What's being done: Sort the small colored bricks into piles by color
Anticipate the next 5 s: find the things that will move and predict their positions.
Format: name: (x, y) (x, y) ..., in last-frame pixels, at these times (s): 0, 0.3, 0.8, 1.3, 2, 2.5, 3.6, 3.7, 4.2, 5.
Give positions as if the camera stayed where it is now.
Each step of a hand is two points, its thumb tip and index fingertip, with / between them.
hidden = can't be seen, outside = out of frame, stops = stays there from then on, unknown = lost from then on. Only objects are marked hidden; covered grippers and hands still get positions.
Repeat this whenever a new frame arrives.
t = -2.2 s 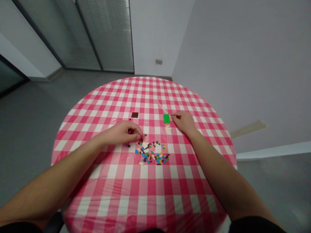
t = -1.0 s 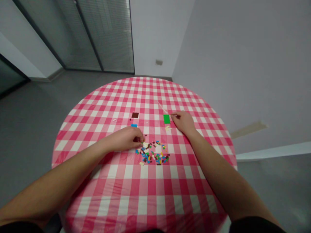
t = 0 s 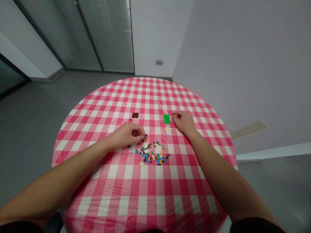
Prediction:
small green brick: (145, 138) (145, 137) (146, 136) (147, 136) (147, 137) (153, 129) (177, 115) (178, 115) hidden hidden
right hand: (173, 115)/(171, 114) (163, 122)/(160, 120) (155, 132)/(150, 131) (151, 137)/(146, 136) (148, 138)/(147, 138) (155, 129)/(152, 129) (179, 116)/(176, 115) (179, 116)/(176, 116) (175, 116)/(172, 116) (173, 118)/(170, 114)

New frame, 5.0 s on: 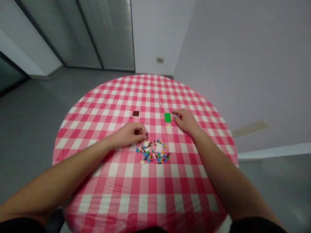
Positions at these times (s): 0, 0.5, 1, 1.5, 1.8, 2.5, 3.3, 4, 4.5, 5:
left hand: (147, 137)/(144, 138) (147, 137)/(144, 138) (147, 137)/(144, 138) (146, 137)/(144, 139) (146, 137)/(144, 138) (146, 137)/(144, 138) (146, 137)/(144, 138) (147, 136)/(144, 138) (146, 136)/(144, 137) (144, 132)/(148, 133)

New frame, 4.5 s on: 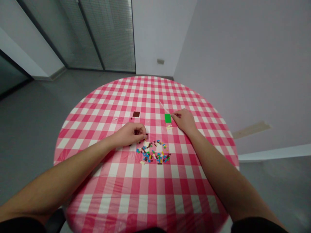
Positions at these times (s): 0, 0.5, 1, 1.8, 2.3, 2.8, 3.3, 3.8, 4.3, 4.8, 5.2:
small brown brick: (147, 135) (147, 135) (146, 135) (142, 127) (132, 118) (132, 117) stops
left hand: (147, 136)/(144, 138) (145, 133)/(148, 133) (145, 134)/(147, 138) (141, 127)/(142, 129) (130, 118)/(131, 120) (133, 119)/(133, 120) (133, 116)/(134, 118) (132, 118)/(133, 120) (135, 122)/(137, 122) (137, 123)/(138, 124) (137, 124)/(139, 125)
right hand: (172, 114)/(171, 115) (173, 115)/(171, 114) (172, 114)/(171, 113) (172, 115)/(171, 113) (173, 115)/(172, 113) (173, 115)/(172, 113) (168, 119)/(167, 120) (161, 140)/(160, 144) (159, 141)/(159, 146) (160, 146)/(161, 151) (161, 145)/(161, 150)

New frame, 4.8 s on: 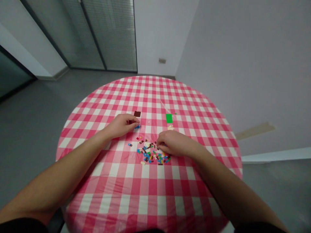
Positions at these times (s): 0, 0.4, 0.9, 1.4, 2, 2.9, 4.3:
small blue brick: (157, 145) (158, 145) (156, 137) (151, 133) (134, 119) (132, 124) hidden
left hand: (137, 123)/(139, 124) (137, 124)/(140, 125) (141, 127)/(142, 127) (149, 135)/(151, 134) (134, 120)/(134, 120) (130, 125)/(131, 124) (135, 125)/(135, 127)
right hand: (161, 147)/(162, 151) (162, 146)/(162, 151) (159, 138)/(157, 141) (153, 135)/(154, 135) (154, 132)/(151, 132) (154, 133)/(150, 131) (168, 143)/(169, 146)

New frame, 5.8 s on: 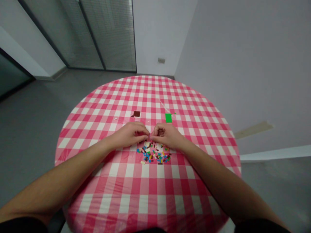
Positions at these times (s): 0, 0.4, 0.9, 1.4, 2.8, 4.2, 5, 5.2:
small blue brick: (150, 137) (149, 135) (129, 122) (130, 124) hidden (132, 124) stops
square blue brick: (138, 150) (138, 150) (138, 150) (137, 151) (144, 135) (130, 123) stops
small blue brick: (129, 144) (129, 144) (129, 144) (129, 144) (129, 144) (129, 144) (132, 136) (129, 124)
left hand: (148, 137)/(149, 139) (147, 134)/(148, 137) (128, 122)/(126, 123) (130, 125)/(129, 126) (142, 134)/(144, 135) (130, 125)/(130, 125) (130, 138)/(130, 139) (128, 126)/(128, 126)
right hand: (150, 139)/(155, 137) (148, 137)/(154, 136) (139, 152)/(141, 150) (138, 152)/(138, 151) (144, 136)/(147, 136) (147, 136)/(143, 135) stops

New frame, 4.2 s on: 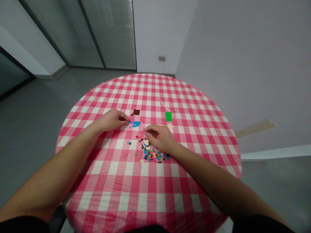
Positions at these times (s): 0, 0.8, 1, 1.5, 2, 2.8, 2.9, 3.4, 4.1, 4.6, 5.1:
small blue brick: (128, 142) (131, 135) (128, 122) (127, 122) hidden hidden hidden hidden hidden hidden hidden
small red brick: (140, 139) (140, 139) (140, 139) (140, 139) (140, 139) (142, 138) (143, 139) (144, 138) (144, 133) stops
left hand: (129, 123)/(130, 123) (129, 136)/(130, 137) (128, 124)/(128, 124) (126, 124)/(128, 122) (131, 124)/(132, 123) (139, 141)/(142, 144) (139, 141)/(142, 145) (141, 141)/(144, 145) (143, 135)/(143, 136) stops
right hand: (146, 134)/(143, 133) (146, 134)/(143, 133) (146, 134)/(143, 133) (147, 133)/(143, 133) (147, 133)/(143, 132) (145, 139)/(143, 140) (145, 139)/(143, 140) (148, 135)/(147, 136) (146, 134)/(145, 134) (147, 133)/(144, 133) (146, 132)/(143, 131)

